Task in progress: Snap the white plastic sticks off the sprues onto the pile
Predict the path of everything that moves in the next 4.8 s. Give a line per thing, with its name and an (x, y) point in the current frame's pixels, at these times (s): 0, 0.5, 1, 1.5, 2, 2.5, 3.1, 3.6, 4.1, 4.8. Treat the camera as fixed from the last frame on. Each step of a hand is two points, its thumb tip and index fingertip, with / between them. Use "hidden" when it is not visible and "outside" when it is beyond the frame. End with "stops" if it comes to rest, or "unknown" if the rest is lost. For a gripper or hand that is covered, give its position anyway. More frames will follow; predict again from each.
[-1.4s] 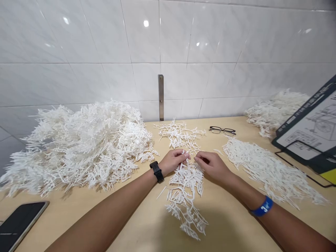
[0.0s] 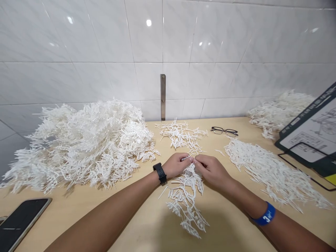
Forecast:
left hand: (193, 156)/(187, 164) (196, 164)/(186, 166) (196, 168)/(189, 171) (196, 167)/(184, 169) (196, 165)/(185, 168) (194, 167)/(183, 168) (195, 164)/(186, 168) (191, 162)/(182, 165) (194, 163)/(186, 168) (195, 165)/(186, 170)
right hand: (193, 164)/(200, 172) (197, 159)/(206, 167) (193, 162)/(201, 171) (210, 145)/(216, 156) (198, 156)/(208, 164) (214, 142)/(220, 152) (192, 161)/(203, 169) (218, 142)/(227, 151) (192, 162)/(202, 170) (192, 163)/(205, 170)

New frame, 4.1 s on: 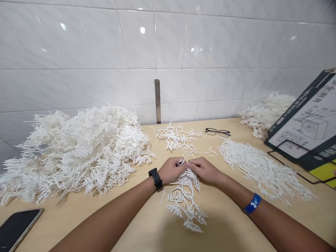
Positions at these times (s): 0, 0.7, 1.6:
right hand: (188, 164)/(198, 171) (188, 165)/(200, 170) (191, 156)/(200, 164)

